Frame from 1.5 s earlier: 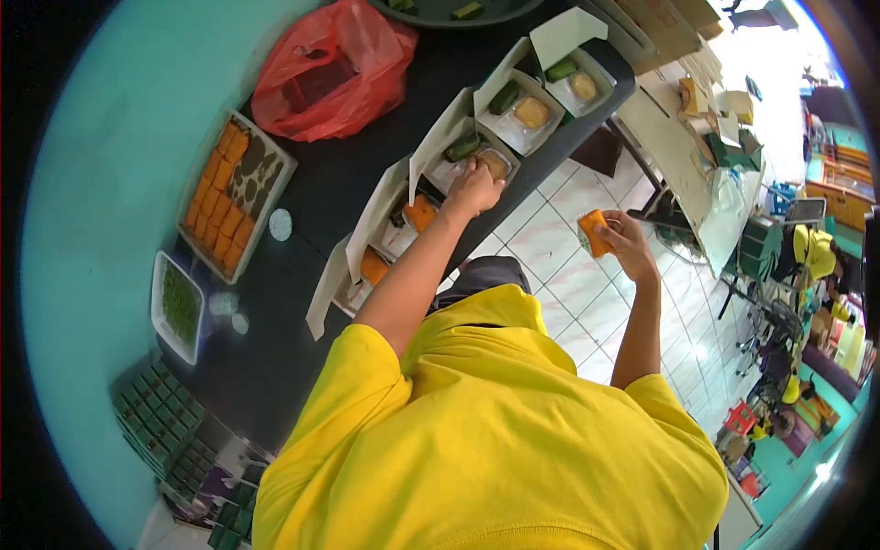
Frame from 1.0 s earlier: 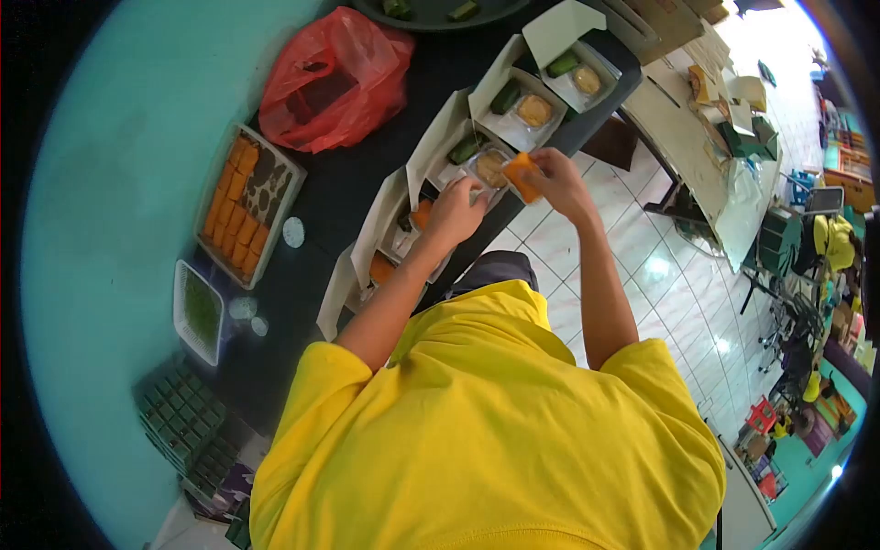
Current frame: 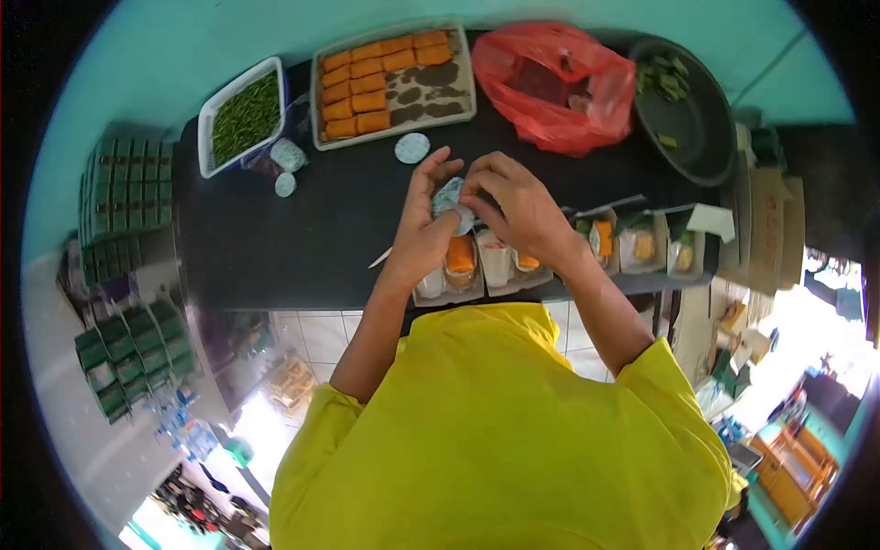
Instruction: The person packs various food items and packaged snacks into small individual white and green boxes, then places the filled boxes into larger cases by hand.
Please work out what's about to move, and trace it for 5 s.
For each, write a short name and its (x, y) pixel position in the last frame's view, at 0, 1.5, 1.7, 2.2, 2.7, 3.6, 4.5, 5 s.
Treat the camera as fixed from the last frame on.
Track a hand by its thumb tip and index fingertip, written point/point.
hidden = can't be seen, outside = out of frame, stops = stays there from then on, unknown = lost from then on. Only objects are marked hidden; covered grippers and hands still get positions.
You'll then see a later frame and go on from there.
orange breaded roll: hidden (422, 72) (405, 88) (415, 179) (554, 250) (645, 237) stops
stack of patterned paper liners: (451, 202) (363, 239) (369, 214) (416, 211) (463, 230) (537, 262) (482, 216) (408, 294)
left hand: (452, 216)/(449, 155) (330, 209)/(341, 214) (332, 193)/(339, 196) (393, 171)/(417, 179) (536, 220)/(543, 244) (595, 279)/(601, 251) (509, 215)/(503, 208) (377, 274)/(386, 276)
right hand: (476, 205)/(475, 192) (419, 80)/(427, 59) (396, 92)/(406, 73) (408, 198)/(416, 167) (557, 271)/(571, 243) (650, 236)/(670, 234) (524, 199)/(527, 191) (367, 122)/(378, 98)

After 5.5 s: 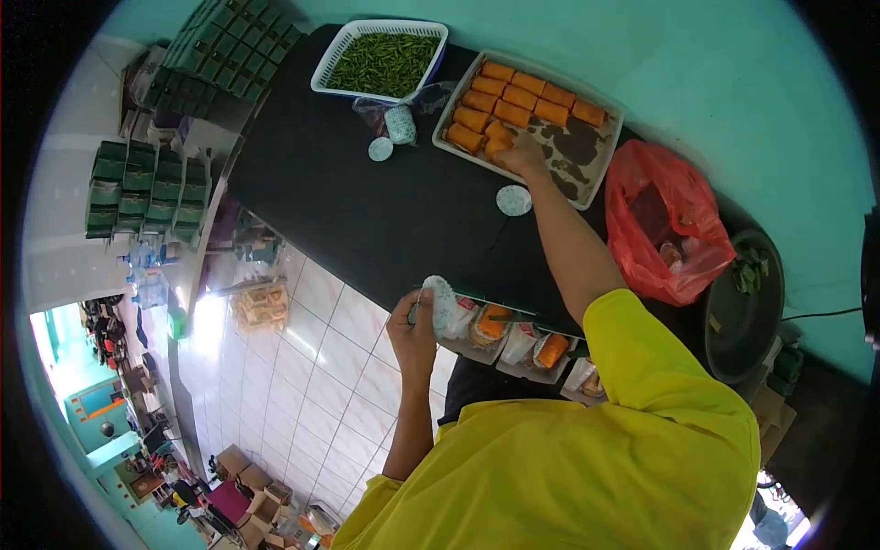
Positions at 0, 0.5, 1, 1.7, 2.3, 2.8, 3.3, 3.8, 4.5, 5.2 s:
green and white snack box: (476, 327) (476, 327) (476, 327) (476, 327) (476, 327) (477, 320) (443, 304) (429, 292) (425, 303) (426, 300)
orange breaded roll: (498, 148) (630, 343) (626, 446) (666, 427) (679, 422) (671, 427) stops
stack of patterned paper liners: (436, 305) (543, 312) (559, 380) (546, 374) (503, 214) (525, 118) stops
left hand: (426, 293)/(430, 294) (572, 343)/(569, 332) (635, 414)/(627, 419) (602, 427)/(611, 418) (550, 255)/(546, 242) (439, 309)/(453, 275) (400, 282)/(411, 273) (389, 292)/(397, 267) (396, 331)/(393, 290) (397, 325)/(402, 299)
right hand: (493, 156)/(514, 146) (641, 359)/(640, 321) (623, 462)/(641, 439) (670, 431)/(675, 425) (665, 429)/(676, 422) (484, 396)/(492, 375) (427, 355)/(441, 340) (455, 333)/(465, 315) (431, 347)/(446, 317) (437, 351)/(441, 346)

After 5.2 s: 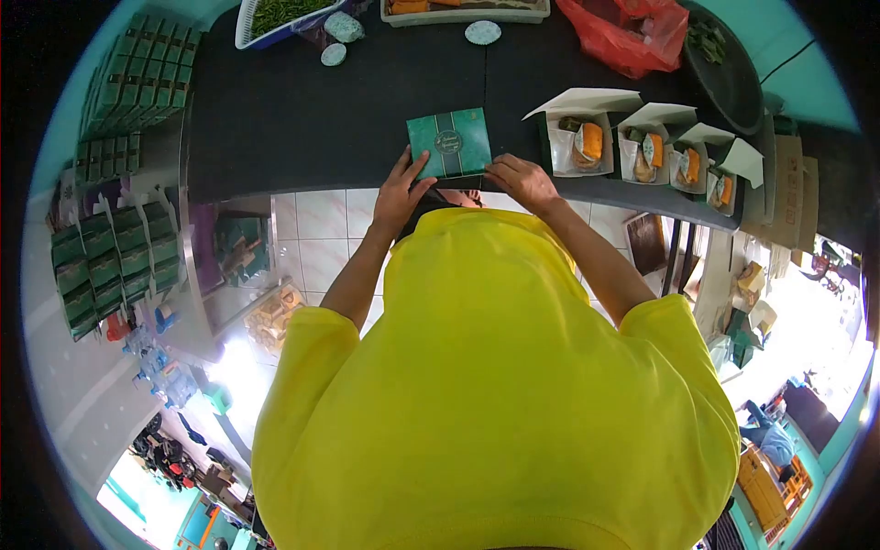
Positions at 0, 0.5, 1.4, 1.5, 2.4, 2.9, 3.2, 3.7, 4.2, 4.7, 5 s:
green and white snack box: (450, 144) (449, 144) (448, 137) (448, 131) (425, 94) stops
green and white snack box: (579, 143) (579, 143) (579, 143) (579, 143) (533, 149) (540, 145) (537, 147) (539, 146) (541, 145) (539, 140) (542, 131)
left hand: (435, 180)/(426, 151) (436, 180)/(427, 153) (465, 173)/(474, 143) (462, 164)/(469, 135) (493, 163)/(504, 133) (516, 132)/(519, 110) (514, 170)/(520, 129) (508, 171)/(518, 141) (511, 168)/(530, 138) (516, 168)/(535, 141) (533, 171)/(557, 149)
right hand: (491, 179)/(492, 169) (493, 175)/(493, 170) (494, 150)/(495, 136) (519, 154)/(525, 137) (587, 168)/(597, 140) (570, 166)/(581, 139) (558, 188)/(573, 153) (562, 189)/(566, 183) (567, 184)/(570, 176) (568, 172)/(568, 162) (570, 150)/(568, 145)

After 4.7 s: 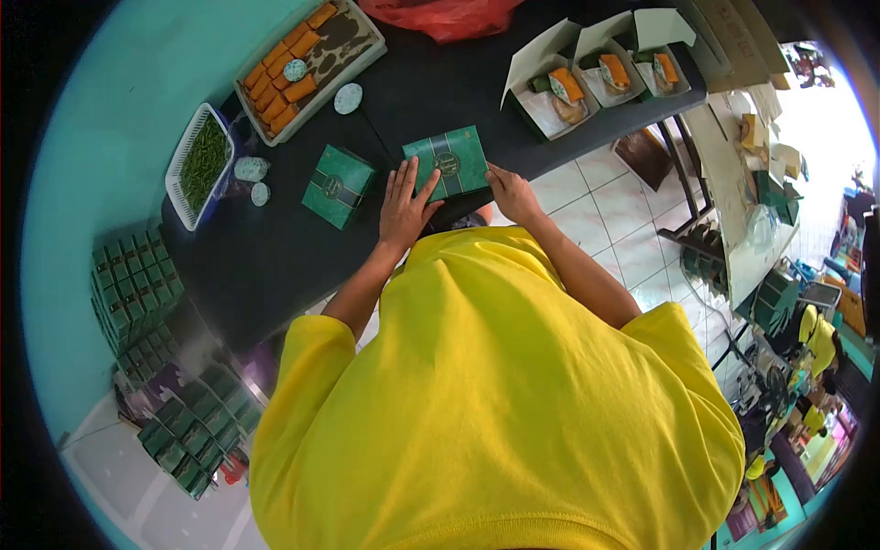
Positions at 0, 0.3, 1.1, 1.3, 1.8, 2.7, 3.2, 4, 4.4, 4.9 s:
green and white snack box: (445, 164) (444, 154) (439, 145) (440, 144) (407, 102) stops
green and white snack box: (554, 98) (554, 98) (554, 98) (554, 98) (523, 123) (498, 152) (495, 150) stops
orange breaded roll: (567, 85) (567, 85) (567, 85) (567, 85) (539, 116) hidden hidden hidden hidden hidden
left hand: (442, 202)/(439, 170) (459, 194)/(464, 162) (430, 161)/(409, 142) (454, 175)/(453, 143) (486, 106)/(463, 76) (458, 179)/(467, 143) (481, 171)/(459, 138) (474, 193)/(470, 157) (476, 193)/(470, 160) (483, 184)/(469, 154)
right hand: (490, 173)/(487, 161) (481, 150)/(480, 143) (481, 147)/(479, 139) (505, 136)/(512, 118) (493, 176)/(494, 157) (557, 154)/(562, 123) (534, 166)/(531, 129) (534, 181)/(534, 171) (536, 185)/(533, 177) (532, 164)/(531, 155)

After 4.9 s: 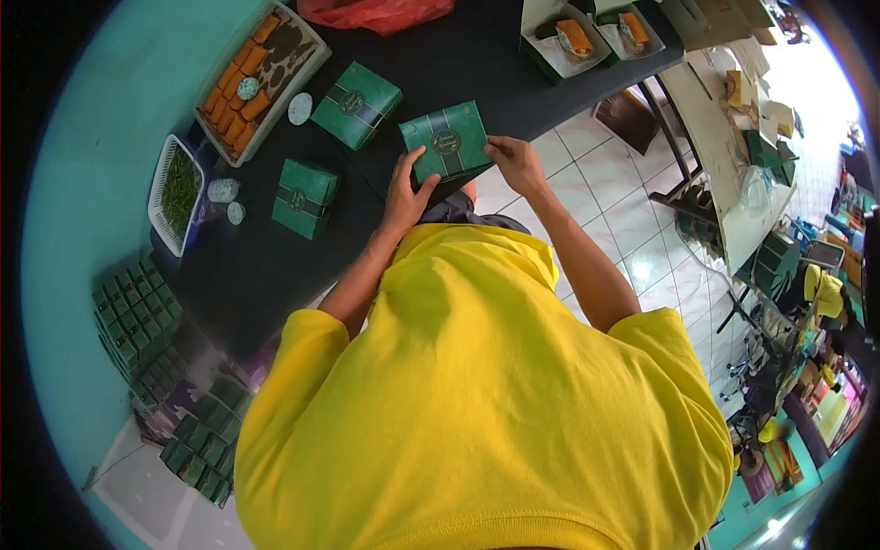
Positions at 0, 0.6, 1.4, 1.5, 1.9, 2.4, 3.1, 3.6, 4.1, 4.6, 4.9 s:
green and white snack box: (445, 142) (447, 142) (444, 138) (446, 139) (448, 134) (447, 125) (430, 102) stops
green and white snack box: (565, 43) (565, 43) (565, 43) (565, 43) (565, 43) (565, 43) (542, 86) stops
orange breaded roll: (573, 37) (573, 37) (573, 37) (573, 37) (573, 37) (573, 37) (546, 80) (548, 91) hidden hidden hidden
left hand: (438, 178)/(422, 149) (412, 154)/(409, 145) (424, 175)/(421, 158) (416, 164)/(410, 147) (408, 131)/(406, 128) (437, 130)/(408, 121) (516, 82)/(508, 70) (527, 99)/(511, 76) (561, 117)/(530, 85) (554, 122)/(531, 93) (552, 124)/(534, 94)
right hand: (489, 149)/(489, 139) (486, 126)/(484, 122) (488, 156)/(489, 138) (491, 142)/(489, 131) (481, 116)/(479, 111) (500, 96)/(500, 83) (575, 116)/(574, 84) (591, 68)/(572, 39) (597, 106)/(583, 69) (598, 98)/(593, 86) (597, 100)/(594, 92)

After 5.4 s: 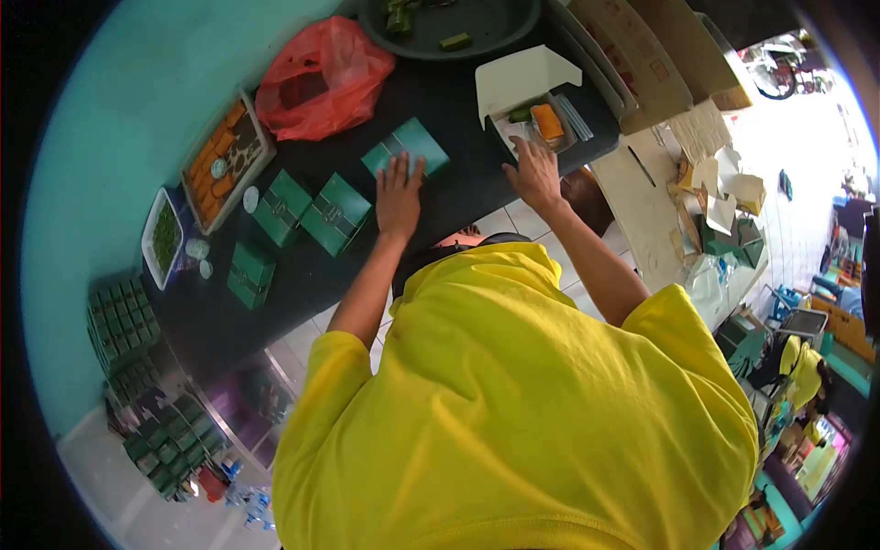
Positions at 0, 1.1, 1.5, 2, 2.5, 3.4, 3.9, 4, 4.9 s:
green and white snack box: (406, 154) (389, 140) stops
green and white snack box: (533, 126) (494, 156) (496, 157) (496, 159) (495, 159) (495, 158) (494, 158) (494, 159) (498, 153)
left hand: (418, 184)/(421, 159) (466, 165)/(463, 143) (471, 169)/(462, 141) (485, 195)/(470, 154) (482, 193)/(475, 157) (482, 193)/(479, 160) (482, 194)/(480, 162) (482, 195)/(480, 162) (461, 162)/(466, 165)
right hand: (507, 163)/(510, 146) (534, 171)/(522, 134) (528, 161)/(527, 131) (528, 190)/(526, 150) (535, 145)/(536, 132) (530, 185)/(530, 167) (534, 186)/(535, 182) (534, 188)/(534, 184) (536, 152)/(526, 150)

